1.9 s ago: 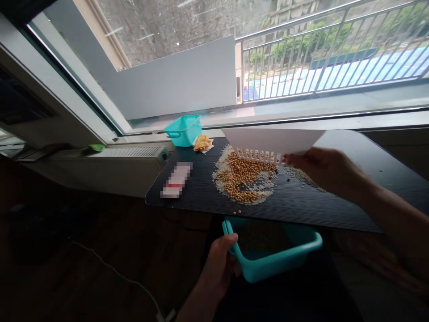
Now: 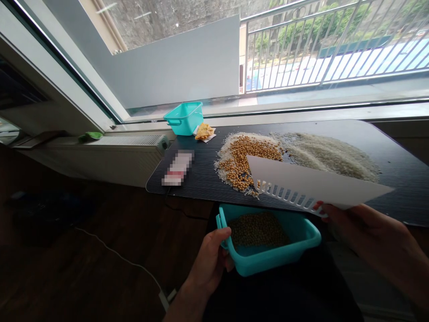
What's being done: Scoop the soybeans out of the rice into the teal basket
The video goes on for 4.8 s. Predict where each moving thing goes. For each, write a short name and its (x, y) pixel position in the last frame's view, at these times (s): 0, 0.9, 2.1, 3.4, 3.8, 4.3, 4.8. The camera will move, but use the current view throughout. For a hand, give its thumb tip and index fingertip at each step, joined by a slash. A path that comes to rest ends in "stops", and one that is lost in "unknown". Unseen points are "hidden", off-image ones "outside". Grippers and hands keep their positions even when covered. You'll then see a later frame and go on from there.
teal basket with soybeans: (267, 240) (268, 240) (268, 240) (253, 235) (248, 235) (265, 240) (265, 240)
white slotted plastic scraper: (308, 186) (307, 184) (296, 186) (271, 177) (291, 183) (285, 174) (280, 178)
left hand: (229, 227)/(225, 248) (230, 226)/(226, 246) (230, 226)/(226, 247) (217, 224)/(213, 244) (214, 226)/(210, 245) (226, 227)/(222, 247) (226, 226)/(222, 246)
right hand: (322, 210)/(320, 209) (320, 204)/(316, 201) (314, 208)/(307, 200) (282, 197)/(278, 197) (305, 211)/(302, 205) (297, 194)/(293, 195) (297, 196)/(290, 194)

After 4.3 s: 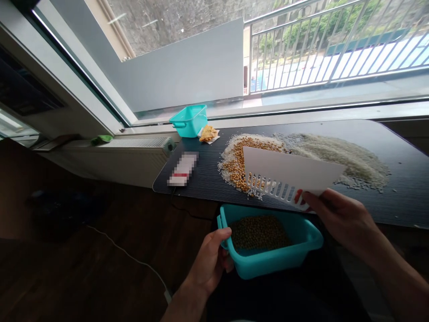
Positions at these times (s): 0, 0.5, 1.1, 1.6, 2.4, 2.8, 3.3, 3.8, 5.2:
white slotted plastic scraper: (288, 175) (283, 179) (331, 167) (330, 177) (302, 185) (299, 186) (285, 184) (289, 187) (295, 185)
right hand: (300, 195)/(296, 196) (300, 197)/(293, 195) (336, 191)/(333, 191) (331, 207)/(328, 205) (314, 213)/(309, 207) (314, 212)/(306, 209) (298, 208)/(294, 206) (302, 213)/(296, 208) (308, 208)/(301, 202)

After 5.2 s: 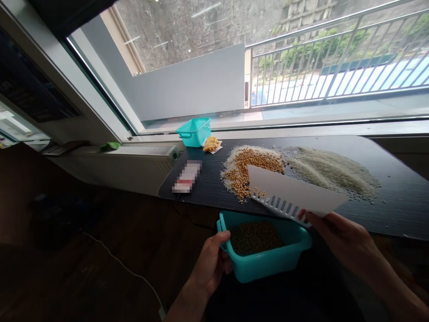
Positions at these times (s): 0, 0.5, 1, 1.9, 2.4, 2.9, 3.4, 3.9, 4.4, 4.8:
teal basket with soybeans: (263, 246) (264, 246) (262, 243) (255, 242) (248, 239) (255, 240) (259, 239) (259, 239) (253, 237) (245, 236)
white slotted plastic scraper: (292, 194) (302, 180) (261, 196) (236, 188) (225, 176) (247, 167) (254, 163) (260, 160) (247, 169) (243, 182)
left hand: (229, 230)/(224, 249) (232, 229)/(227, 249) (232, 227)/(227, 246) (228, 226)/(224, 245) (221, 226)/(218, 242) (230, 224)/(227, 242) (235, 221)/(230, 239) (231, 222)/(225, 239) (224, 223)/(218, 241) (214, 224)/(209, 242)
right hand: (303, 216)/(297, 210) (313, 202)/(311, 206) (280, 211)/(274, 210) (253, 201)/(250, 206) (239, 191)/(238, 198) (257, 182)/(259, 192) (262, 178)/(263, 188) (266, 176)/(265, 182) (260, 186)/(262, 193) (260, 196)/(260, 201)

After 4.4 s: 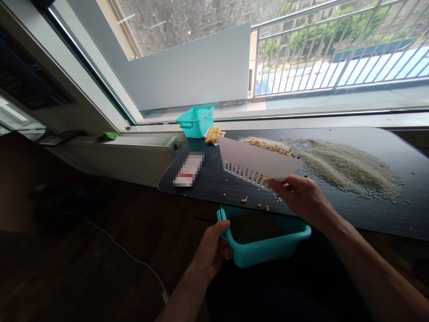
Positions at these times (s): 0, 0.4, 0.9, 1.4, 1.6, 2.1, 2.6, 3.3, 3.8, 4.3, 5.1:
teal basket with soybeans: (261, 236) (252, 234) (255, 238) (265, 241) (263, 240) (260, 239) (283, 248) (282, 249) (278, 247) (271, 243) (270, 243)
white slotted plastic scraper: (256, 163) (252, 178) (283, 183) (280, 191) (274, 188) (264, 185) (337, 201) (316, 174) (300, 171) (299, 174) (298, 180)
left hand: (229, 220)/(223, 238) (218, 221)/(213, 239) (222, 226)/(216, 246) (229, 228)/(223, 248) (226, 227)/(220, 247) (225, 226)/(219, 245) (242, 231)/(237, 252) (242, 230)/(235, 252) (239, 229)/(233, 249) (235, 227)/(230, 247) (234, 228)/(228, 248)
right hand: (270, 182)/(272, 189) (271, 193)/(269, 198) (301, 203)/(298, 204) (303, 211)/(296, 209) (294, 206)/(289, 206) (283, 204)/(277, 202) (355, 234)/(346, 226) (333, 196)/(327, 200) (319, 191)/(312, 194) unknown

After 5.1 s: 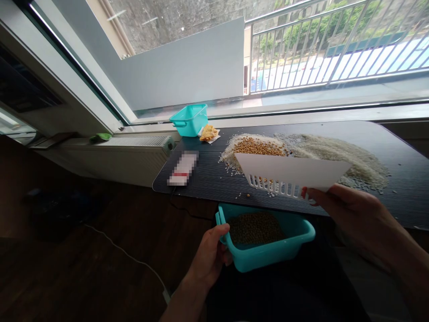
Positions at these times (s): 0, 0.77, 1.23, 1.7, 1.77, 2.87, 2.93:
teal basket with soybeans: (263, 237) (262, 237) (274, 244) (273, 243) (271, 242) (267, 241) (267, 242)
white slotted plastic scraper: (288, 174) (290, 170) (322, 181) (302, 181) (287, 181) (322, 168) (323, 169)
left hand: (227, 224)/(222, 244) (226, 223)/(222, 242) (237, 226)/(232, 245) (235, 225)/(229, 247) (234, 226)/(228, 247) stops
right hand: (309, 193)/(302, 195) (304, 190)/(299, 192) (342, 202)/(335, 207) (318, 200)/(311, 201) (306, 200)/(299, 200) (343, 186)/(337, 191) (342, 188)/(335, 192)

